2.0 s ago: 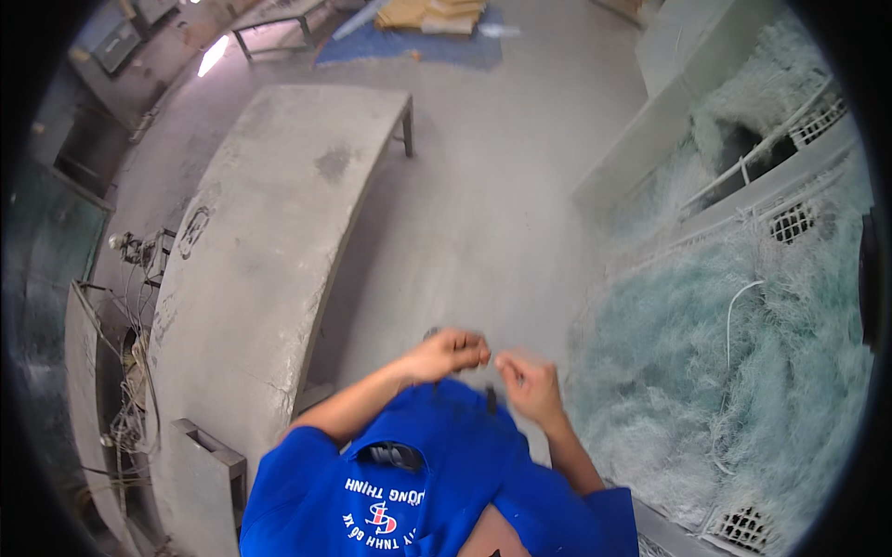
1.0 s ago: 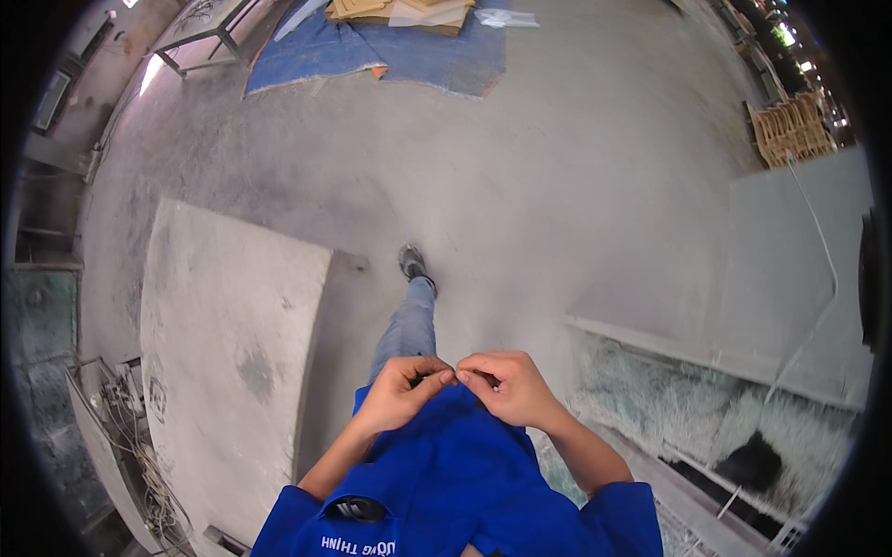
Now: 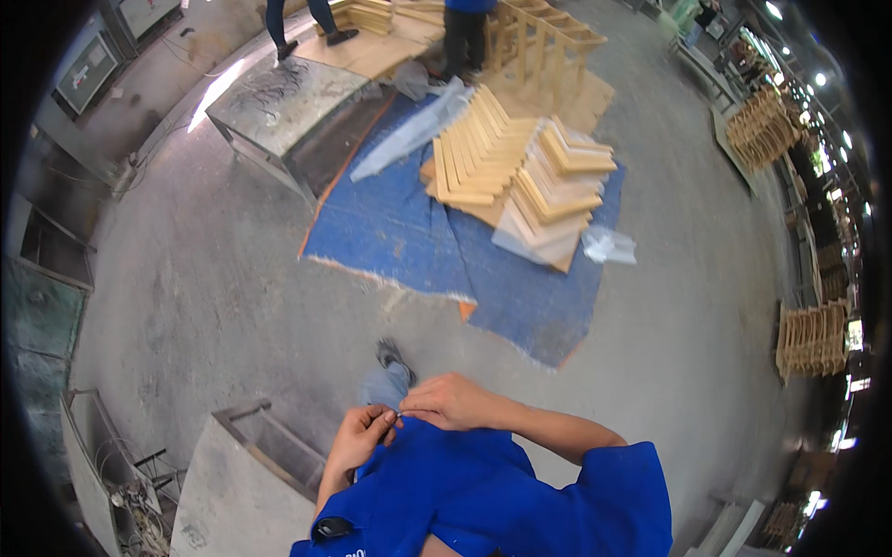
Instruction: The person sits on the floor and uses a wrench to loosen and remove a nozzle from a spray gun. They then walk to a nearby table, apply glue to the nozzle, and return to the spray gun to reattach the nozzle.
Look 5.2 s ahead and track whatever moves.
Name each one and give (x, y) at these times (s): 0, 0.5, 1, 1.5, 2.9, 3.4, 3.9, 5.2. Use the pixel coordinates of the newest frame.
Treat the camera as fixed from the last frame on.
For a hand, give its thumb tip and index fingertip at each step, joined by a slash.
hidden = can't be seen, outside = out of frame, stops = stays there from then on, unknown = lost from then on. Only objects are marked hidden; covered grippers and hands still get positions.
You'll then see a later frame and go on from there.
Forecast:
thin metal spray gun needle with nozzle fitting: (397, 415) (349, 158) (354, 45) (353, 10) (358, 18) (360, 21) (352, 25) (334, 62)
holder of two joined round cups: hidden hidden hidden hidden outside outside (366, 12) (353, 81)
white glue bottle with long nozzle: hidden hidden hidden hidden outside outside (364, 12) (353, 80)
left hand: (393, 412)/(401, 425) (349, 155)/(349, 161) (353, 49)/(351, 52) (352, 11)/(350, 13) (358, 16)/(358, 19) (361, 20)/(359, 23) (355, 24)/(352, 25) (335, 59)/(334, 64)
right hand: (412, 415)/(407, 410) (359, 157)/(359, 164) (364, 40)/(363, 43) (360, 8)/(359, 9) outside outside (373, 16)/(372, 12) (357, 76)/(357, 76)

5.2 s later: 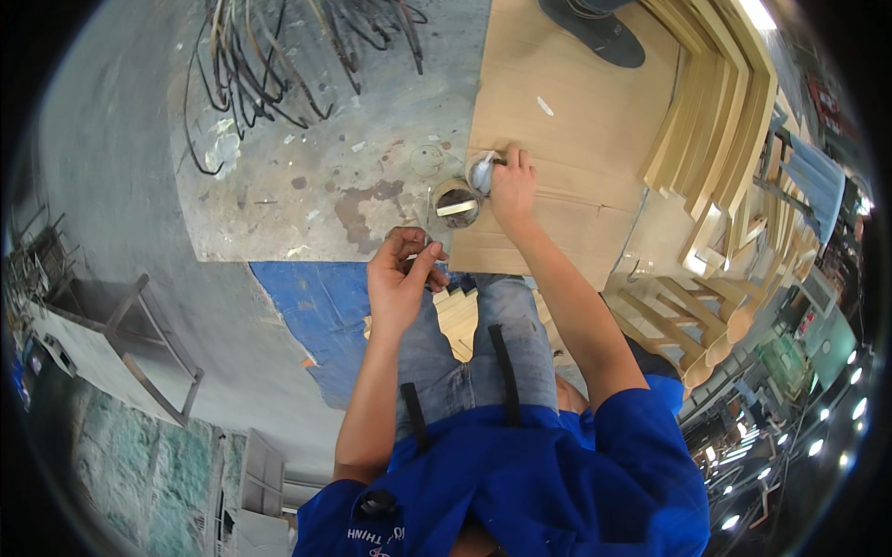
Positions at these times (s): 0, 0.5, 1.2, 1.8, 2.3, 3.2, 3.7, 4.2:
thin metal spray gun needle with nozzle fitting: (425, 244) (425, 270) (417, 425) (325, 450) (335, 518) (320, 551) outside outside
left hand: (435, 246)/(425, 238) (433, 285)/(429, 271) (422, 418)/(416, 414) (338, 452)/(340, 440) (358, 505)/(365, 500) (325, 524)/(310, 528) (344, 527)/(316, 537) (335, 548)/outside
right hand: (498, 179)/(500, 177) (523, 191)/(522, 187) (429, 452)/(422, 445) (359, 468)/(359, 457) (342, 546)/(333, 539) outside outside outside

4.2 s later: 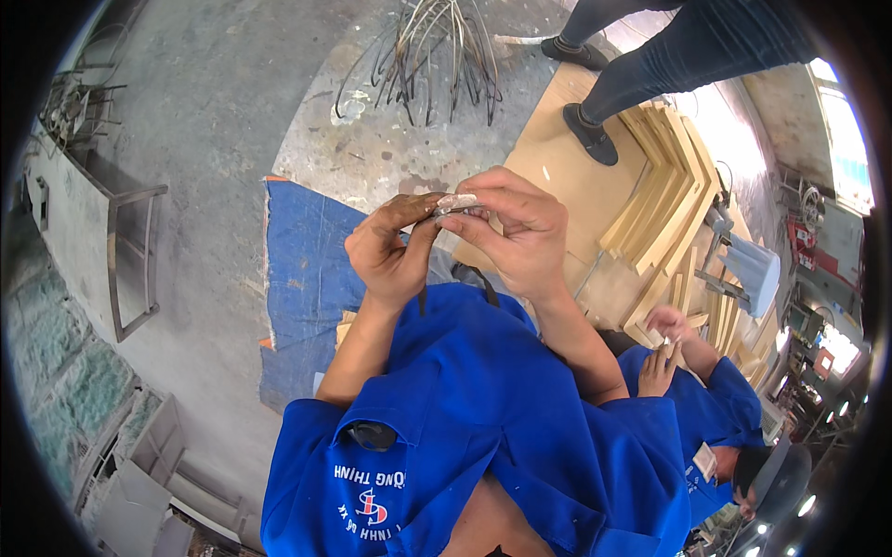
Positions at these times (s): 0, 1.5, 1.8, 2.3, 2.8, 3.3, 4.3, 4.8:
thin metal spray gun needle with nozzle fitting: (440, 212) (442, 222) (440, 222) (447, 220) (451, 217) (433, 217) (434, 212) (461, 191)
left hand: (433, 216)/(427, 208) (430, 220)/(429, 214) (431, 220)/(430, 216) (431, 222)/(434, 213) (432, 226)/(437, 213) (433, 220)/(437, 207) (430, 222)/(436, 214) (454, 205)/(455, 192)
right hand: (448, 225)/(449, 200) (447, 238)/(441, 210) (444, 237)/(440, 211) (451, 236)/(447, 212) (451, 236)/(459, 215) (508, 178)/(513, 172) (501, 198)/(502, 195) (481, 191)/(478, 185)

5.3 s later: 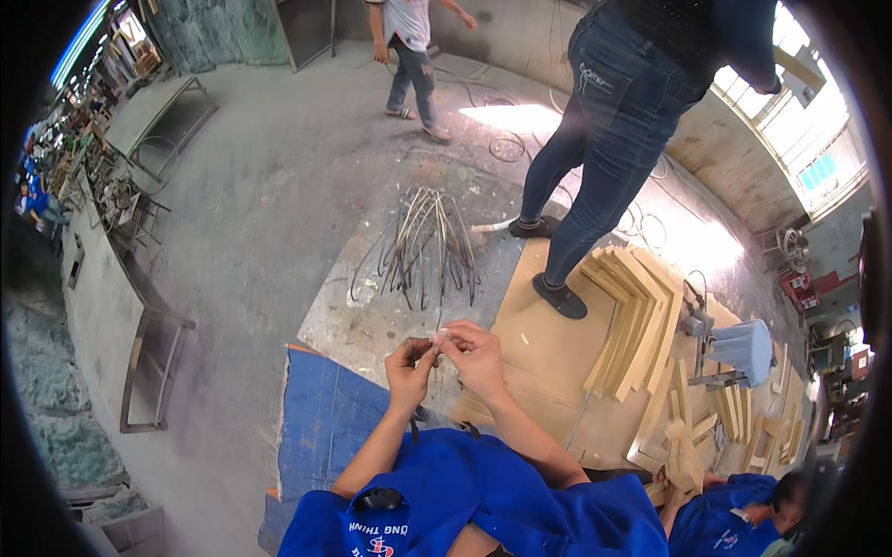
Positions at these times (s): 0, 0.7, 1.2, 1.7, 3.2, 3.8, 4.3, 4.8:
thin metal spray gun needle with nozzle fitting: (436, 343) (390, 338) (393, 356) (400, 351) (439, 352) (448, 358) stops
white glue bottle with short tip: hidden hidden hidden (494, 371) (510, 351) (502, 359) (502, 361) (507, 355)
left hand: (437, 348)/(434, 344) (394, 346)/(394, 338) (395, 361)/(400, 359) (402, 357)/(406, 353) (440, 362)/(433, 349) (441, 368)/(439, 354) stops
right hand: (436, 340)/(438, 334) (488, 357)/(487, 359) (483, 374)/(487, 374) (491, 373)/(494, 373) (507, 359)/(510, 338) (499, 369)/(502, 345) (497, 371)/(502, 347) (505, 360)/(506, 344)

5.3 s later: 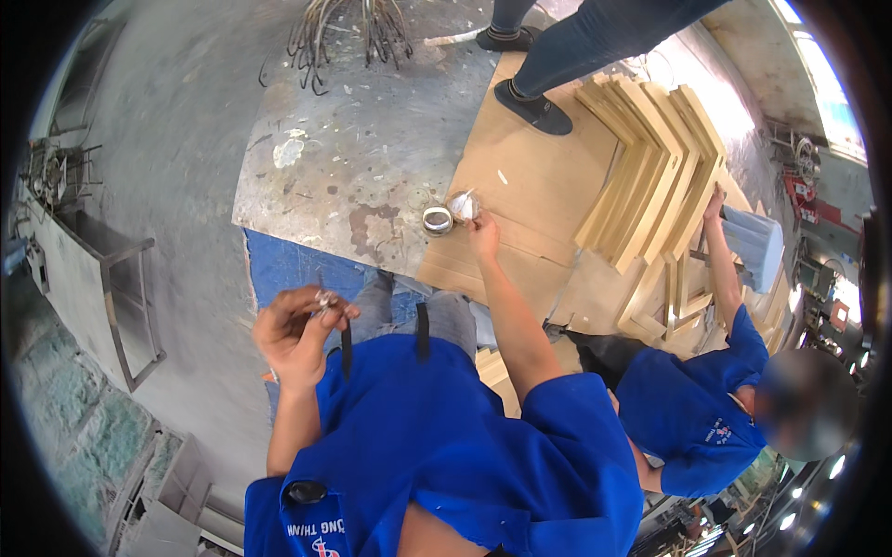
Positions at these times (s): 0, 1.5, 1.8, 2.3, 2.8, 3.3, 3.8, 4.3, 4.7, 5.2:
thin metal spray gun needle with nozzle fitting: (325, 301) (353, 253) (376, 247) (372, 282) (367, 279) (372, 284) (373, 283) (376, 292) (373, 304) (376, 307)
white glue bottle with short tip: (466, 209) (446, 203) (446, 203) hidden hidden hidden hidden hidden hidden hidden
white glue bottle with long nozzle: hidden (483, 218) (522, 262) (503, 320) (499, 316) (501, 330) (507, 329) (493, 342) (482, 355) (482, 357)
left hand: (331, 308)/(323, 293) (359, 270)/(357, 252) (372, 270)/(379, 248) (367, 306)/(374, 280) (360, 301)/(367, 276) (364, 307)/(368, 279) (367, 308)/(370, 280) (370, 319)/(373, 286) (369, 325)/(371, 296) (372, 327)/(371, 300)
right hand: (467, 220)/(473, 213) (484, 205)/(481, 193) (514, 271)/(513, 244) (469, 336)/(489, 289) (461, 329)/(482, 291) (466, 333)/(484, 304) (496, 326)/(495, 296) (473, 341)/(479, 314) (465, 355)/(469, 327) (464, 358)/(468, 327)

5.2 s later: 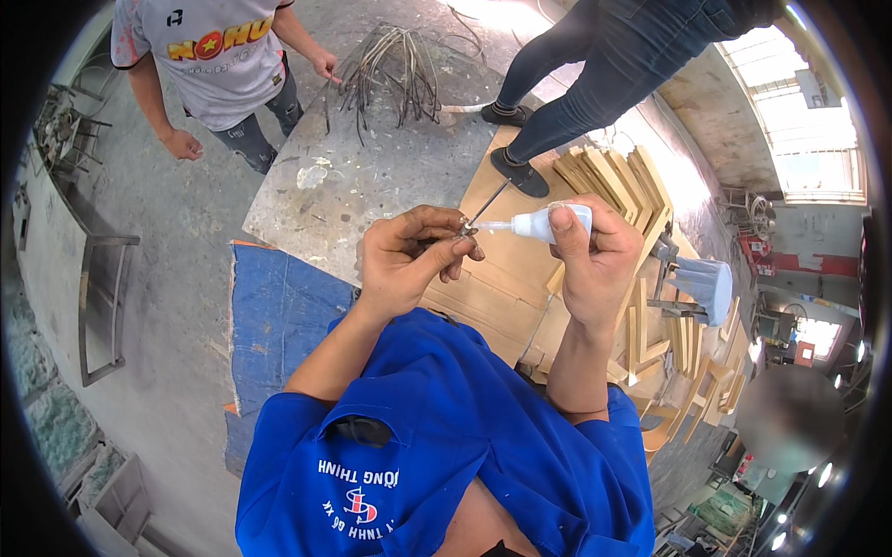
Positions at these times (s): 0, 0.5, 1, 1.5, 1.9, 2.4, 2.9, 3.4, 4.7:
thin metal spray gun needle with nozzle fitting: (468, 227) (470, 230) (471, 230) (471, 232) (472, 229) (470, 228) (469, 236) (472, 240) (453, 246)
white glue bottle with long nozzle: (551, 223) (552, 225) (554, 225) (554, 227) (556, 226) (561, 226) (562, 229) (560, 234) (556, 242)
left hand: (462, 241)/(464, 223) (465, 246)/(464, 226) (466, 244)/(463, 224) (468, 250)/(462, 228) (469, 247)/(460, 226) (467, 245)/(465, 224) (463, 248)/(474, 238) (462, 252)/(478, 243) (438, 254)/(458, 271)
right hand: (548, 212)/(541, 212) (549, 214)/(543, 216) (550, 213)/(544, 215) (550, 215)/(545, 220) (552, 212)/(547, 218) (569, 206)/(555, 222) (566, 215)/(553, 222) (562, 223)/(551, 223) (570, 228)/(551, 233)

